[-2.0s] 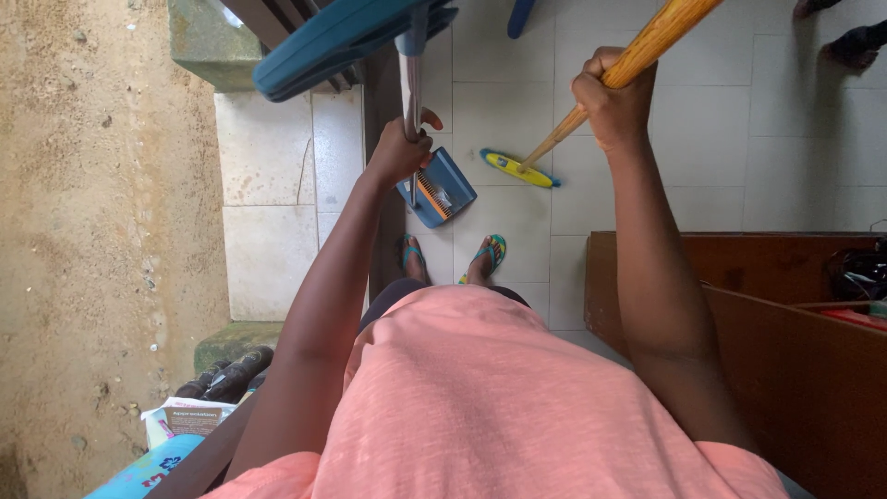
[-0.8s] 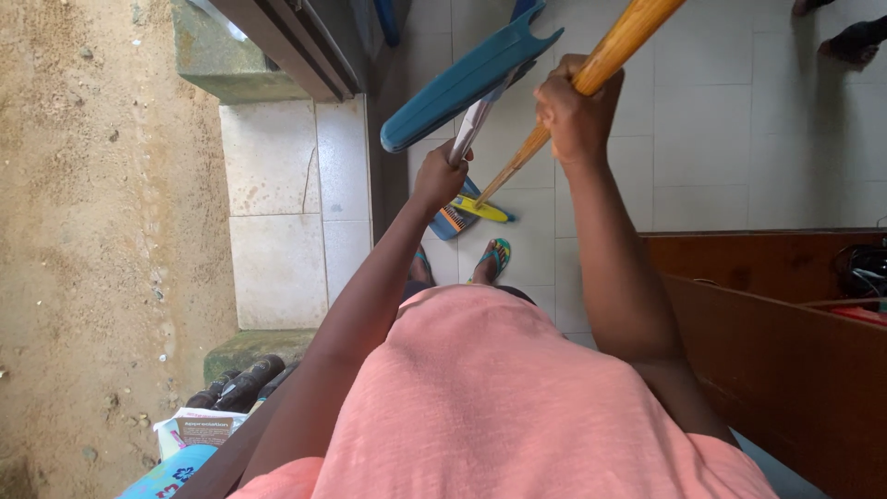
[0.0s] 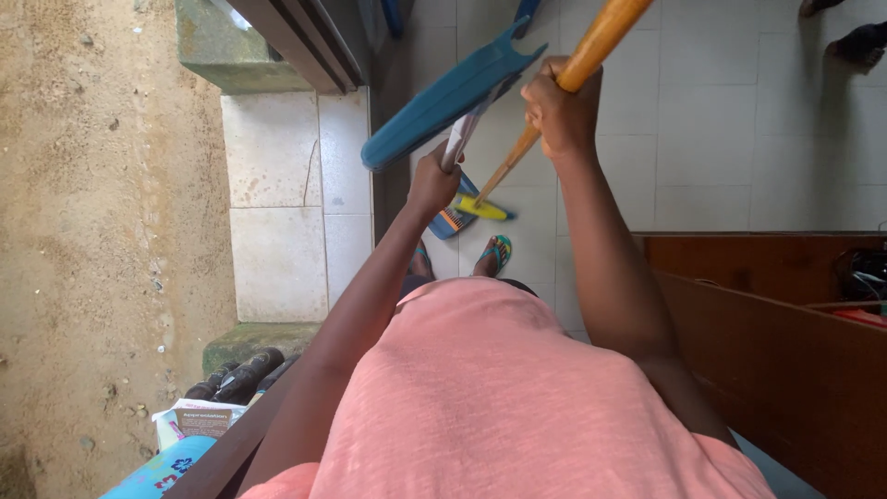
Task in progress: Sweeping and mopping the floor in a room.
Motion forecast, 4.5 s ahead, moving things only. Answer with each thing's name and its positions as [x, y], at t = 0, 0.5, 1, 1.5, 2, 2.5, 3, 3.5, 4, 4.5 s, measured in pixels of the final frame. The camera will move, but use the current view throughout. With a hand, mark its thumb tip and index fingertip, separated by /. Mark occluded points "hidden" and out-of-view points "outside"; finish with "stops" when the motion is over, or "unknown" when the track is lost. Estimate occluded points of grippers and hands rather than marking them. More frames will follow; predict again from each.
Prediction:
yellow broom with wooden handle: [528, 139] [552, 107] [503, 157] [535, 126] [516, 131] [564, 139] [589, 107] [580, 119] [600, 114] [529, 145]
blue long-handled dustpan: [452, 216] [453, 214] [452, 221] [456, 219] [454, 218] [442, 215] [427, 207] stops
left hand: [455, 167]/[457, 158] [441, 181]/[445, 173] [442, 183]/[446, 155] [448, 190]/[450, 174] [443, 190]/[445, 179] [433, 176]/[436, 171] [424, 158]/[430, 155] [431, 154]/[435, 149] [424, 160]/[433, 153] [426, 161]/[433, 155]
right hand: [529, 86]/[551, 102] [567, 47]/[578, 69] [503, 107]/[526, 88] [547, 63]/[559, 85] [512, 82]/[529, 97] [593, 78]/[606, 99] [632, 51]/[637, 69] [641, 61]/[643, 77] [684, 41]/[690, 67] [548, 87]/[559, 104]

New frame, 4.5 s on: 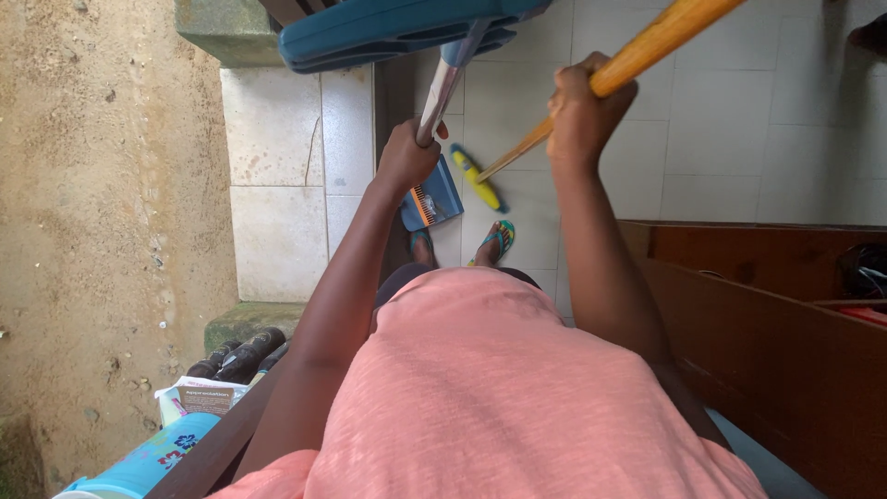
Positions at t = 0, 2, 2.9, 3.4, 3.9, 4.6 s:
yellow broom with wooden handle: [542, 132] hidden outside outside outside outside
blue long-handled dustpan: [431, 198] [350, 156] [264, 190] [281, 182] [288, 175] [275, 179]
left hand: [433, 145]/[441, 138] outside outside outside/[0, 149] [16, 170]/outside [267, 109]/[189, 73]

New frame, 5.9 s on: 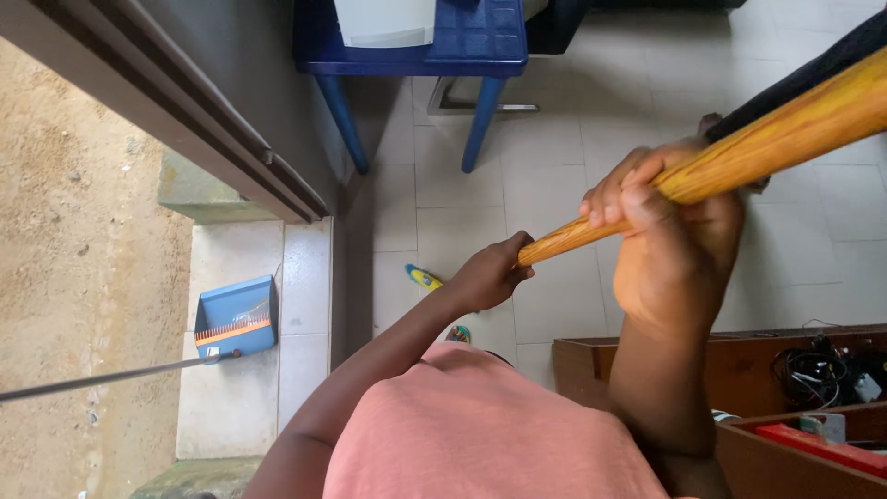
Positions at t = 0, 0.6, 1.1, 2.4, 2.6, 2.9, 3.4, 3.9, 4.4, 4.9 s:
yellow broom with wooden handle: [554, 243] [563, 266] [554, 269] [515, 274] [509, 271] [510, 274] [521, 280] [526, 278] [525, 279] [510, 271]
left hand: [531, 271]/[528, 253] [555, 280]/[556, 263] [559, 287]/[558, 276] [513, 307]/[517, 297] [508, 304]/[517, 297] [508, 306]/[516, 299] [516, 311]/[524, 304] [524, 310]/[533, 303] [522, 311]/[531, 304] [505, 307]/[512, 296]
right hand: [635, 188]/[637, 195] [591, 260]/[605, 259] [589, 254]/[605, 259] [532, 264]/[547, 273] [524, 257]/[537, 265] [524, 262]/[536, 273] [539, 274]/[554, 284] [549, 272]/[562, 282] [550, 271]/[562, 283] [526, 261]/[538, 271]

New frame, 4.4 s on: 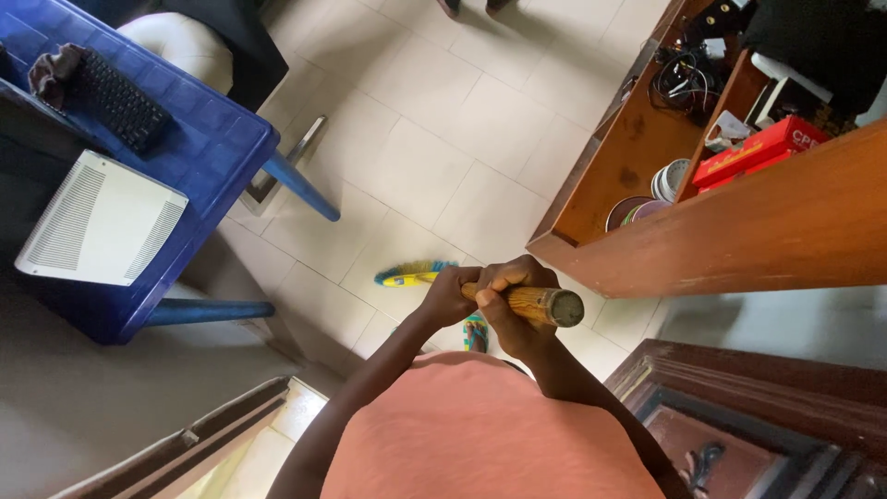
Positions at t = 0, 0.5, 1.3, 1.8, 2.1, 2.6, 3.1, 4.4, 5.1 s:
yellow broom with wooden handle: [471, 291] [456, 298] [421, 316] [439, 282] [466, 255] [504, 196] [479, 109] outside outside
left hand: [494, 297]/[492, 283] [480, 309]/[476, 294] [453, 325]/[451, 313] [466, 293]/[462, 282] [486, 270]/[486, 255] [514, 210]/[501, 211] [492, 141]/[477, 143] outside outside
right hand: [482, 291]/[499, 290] [459, 306]/[476, 304] [401, 345]/[419, 341] [431, 290]/[446, 280] [478, 270]/[492, 247] [551, 249]/[551, 211] [522, 113]/[518, 89] outside outside

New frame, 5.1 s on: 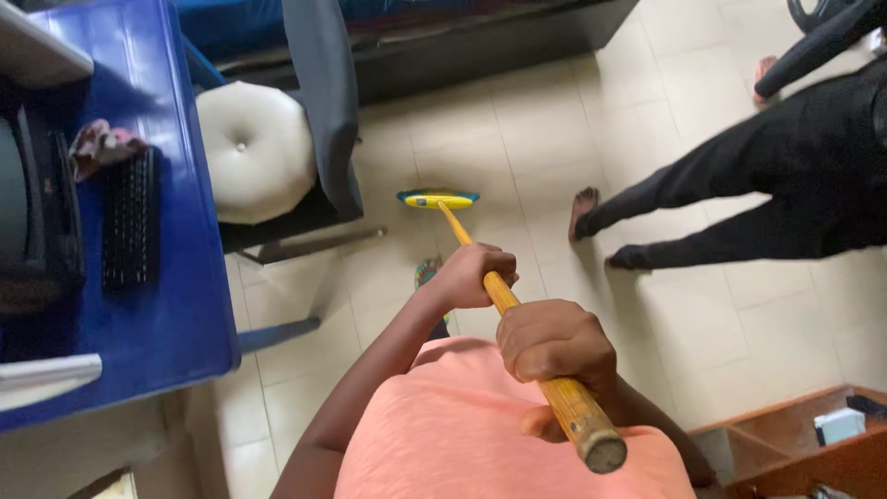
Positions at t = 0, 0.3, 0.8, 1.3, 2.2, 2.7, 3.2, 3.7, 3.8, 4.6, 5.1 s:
yellow broom with wooden handle: [499, 291] [487, 212] [503, 110] [546, 9] outside outside outside [493, 10] [485, 9] [450, 18] outside
left hand: [515, 283]/[499, 278] [506, 225]/[490, 222] [512, 148]/[500, 142] [544, 59]/[527, 60] [531, 49]/[527, 38] [526, 46]/[531, 33] [506, 52]/[507, 42] [466, 65]/[469, 56] [462, 66]/[465, 57] [447, 75]/[447, 64] [481, 76]/[475, 65]
right hand: [523, 436]/[527, 378] [498, 310]/[506, 266] [593, 120]/[532, 107] outside outside outside outside outside outside outside outside

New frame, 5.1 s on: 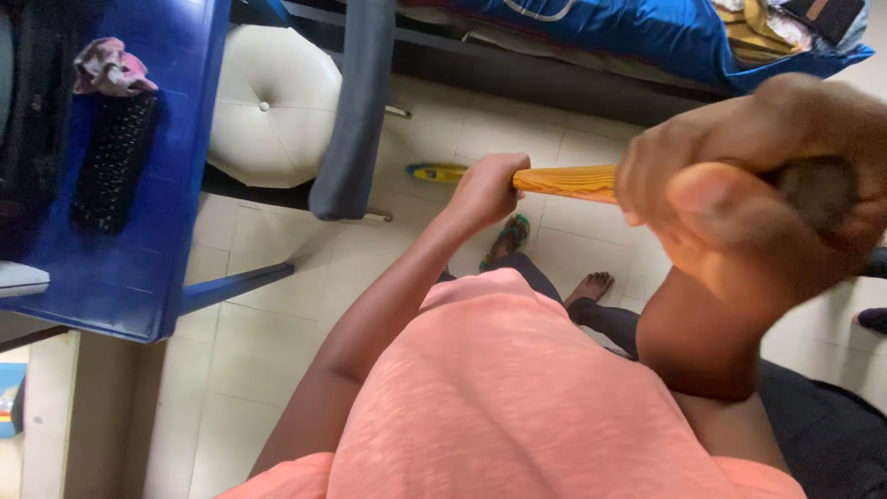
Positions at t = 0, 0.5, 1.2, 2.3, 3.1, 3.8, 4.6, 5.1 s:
yellow broom with wooden handle: [538, 180] [604, 96] [689, 95] [736, 81] [625, 157] [559, 168] [514, 162] [495, 191]
left hand: [523, 190]/[522, 177] [571, 123]/[573, 106] [603, 135]/[610, 123] [649, 120]/[667, 106] [563, 179]/[583, 170] [531, 170]/[542, 164] [494, 157]/[503, 146] [480, 194]/[486, 183]
right hand: [705, 176]/[711, 197] [749, 42]/[773, 74] outside outside outside [705, 152]/[710, 199] [570, 196]/[619, 227] [565, 160]/[596, 204]

